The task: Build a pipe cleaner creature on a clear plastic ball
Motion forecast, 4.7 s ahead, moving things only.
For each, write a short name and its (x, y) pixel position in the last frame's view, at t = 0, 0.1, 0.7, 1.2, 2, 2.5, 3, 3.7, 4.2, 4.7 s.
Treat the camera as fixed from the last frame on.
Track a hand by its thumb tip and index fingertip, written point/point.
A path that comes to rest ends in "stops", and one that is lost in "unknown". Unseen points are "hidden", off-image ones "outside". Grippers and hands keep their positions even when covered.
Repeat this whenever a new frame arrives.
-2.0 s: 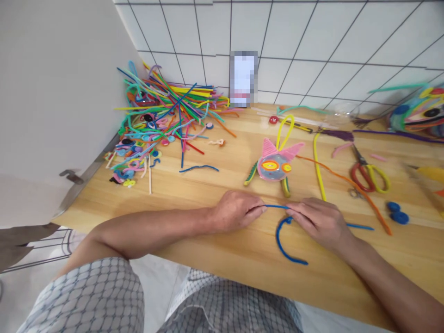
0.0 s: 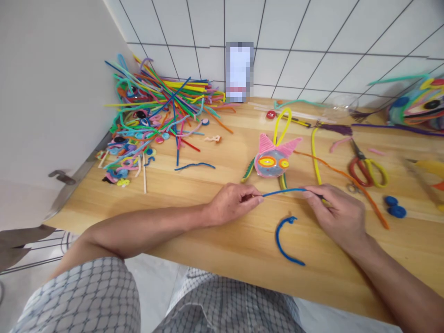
straight blue pipe cleaner: (298, 190) (299, 190) (291, 197) (286, 203) (283, 205) (281, 204) (289, 193) (294, 175) (292, 166) (294, 169)
left hand: (262, 200)/(258, 206) (262, 201)/(258, 207) (259, 195)/(250, 207) (262, 196)/(250, 208) (263, 201)/(253, 210) (263, 201)/(253, 208) (264, 191)/(251, 197) (275, 182)/(269, 150) (279, 175)/(271, 151) unknown
right hand: (304, 193)/(297, 192) (303, 193)/(295, 189) (292, 197)/(288, 191) (289, 202)/(283, 203) (287, 204)/(279, 205) (283, 206)/(277, 202) (292, 194)/(285, 193) (298, 177)/(291, 177) (293, 167)/(290, 171) (296, 170)/(288, 170)

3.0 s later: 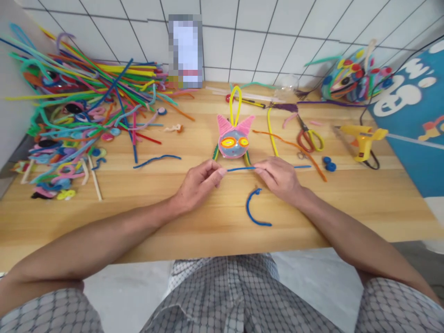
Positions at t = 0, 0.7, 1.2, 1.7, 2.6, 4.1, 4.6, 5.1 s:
straight blue pipe cleaner: (251, 168) (253, 152) (251, 144) (253, 146) (253, 142) (288, 145) stops
plastic ball creature with pink ears and yellow loop: (234, 142) (234, 142) (232, 136) (231, 135) (228, 133) hidden (234, 139) (234, 141)
left hand: (228, 170)/(219, 179) (239, 161)/(231, 133) (242, 154)/(232, 133) unknown
right hand: (255, 169)/(249, 170) (257, 153)/(252, 154) (252, 144)/(250, 148) (254, 147)/(248, 148) (262, 144)/(249, 141) (250, 146)/(252, 136) (242, 153)/(244, 140) (242, 154)/(243, 139)

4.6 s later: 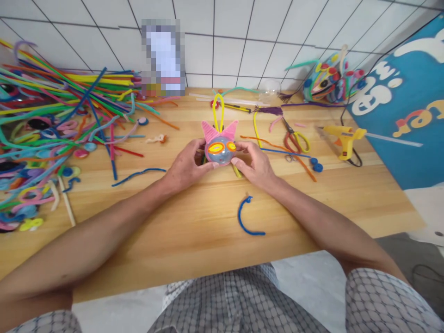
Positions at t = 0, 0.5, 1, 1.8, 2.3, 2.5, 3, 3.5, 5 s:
straight blue pipe cleaner: (275, 151) (275, 151) (275, 151) (243, 148) (263, 124) (263, 138) (238, 161) (246, 158) (255, 147)
right hand: (230, 160)/(231, 147) (229, 162)/(230, 146) (230, 162)/(231, 147) (248, 147)/(244, 148) (267, 129)/(264, 130) (266, 141)/(257, 140) (244, 163)/(235, 162) (247, 152)/(245, 148) (214, 131)/(219, 132)

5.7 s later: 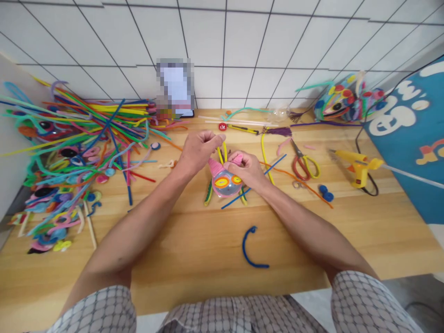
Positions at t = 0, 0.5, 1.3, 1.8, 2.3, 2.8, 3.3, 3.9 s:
left hand: (227, 133)/(217, 150) (223, 147)/(220, 150) (190, 137)/(193, 144) (231, 196)/(215, 161) (233, 193)/(224, 172) (232, 193)/(224, 173) stops
right hand: (222, 165)/(230, 167) (222, 165)/(229, 166) (247, 170)/(251, 159) (246, 187)/(248, 173) (221, 125)/(231, 139) (217, 130)/(222, 137) (214, 133)/(222, 135) (220, 132)/(227, 134)

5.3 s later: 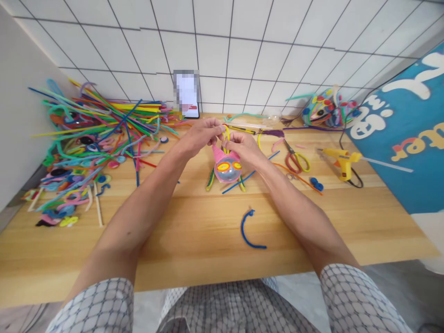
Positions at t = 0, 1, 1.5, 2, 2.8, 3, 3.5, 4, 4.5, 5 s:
left hand: (226, 130)/(220, 132) (226, 129)/(221, 131) (228, 129)/(221, 134) (225, 133)/(222, 135) (226, 131)/(219, 137) (226, 127)/(219, 136) (225, 127)/(218, 134) (218, 118)/(213, 127) (231, 178)/(212, 145) (233, 181)/(224, 162)
right hand: (222, 143)/(231, 147) (228, 141)/(230, 143) (229, 142)/(231, 142) (230, 142)/(231, 142) (228, 142)/(231, 142) (229, 143)/(231, 143) (228, 136)/(232, 137) (252, 140)/(255, 138) (247, 154)/(249, 150) (216, 131)/(224, 131)

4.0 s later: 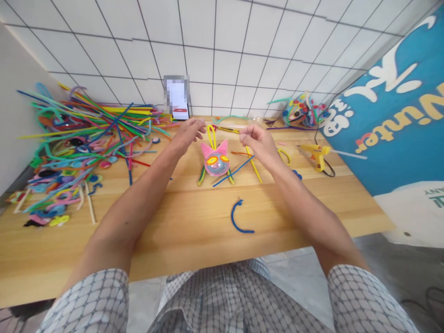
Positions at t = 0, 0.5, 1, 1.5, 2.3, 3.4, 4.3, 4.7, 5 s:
left hand: (207, 118)/(202, 126) (220, 171)/(202, 143) (223, 174)/(214, 158) (222, 174)/(215, 156) (220, 176)/(203, 143) (217, 174)/(212, 158) stops
right hand: (237, 136)/(240, 134) (234, 149)/(236, 146) (205, 129)/(213, 129) (213, 122)/(217, 124) (211, 100)/(217, 105) (223, 171)/(224, 160) (223, 175)/(223, 161) (223, 171)/(221, 159) (222, 172)/(222, 158)

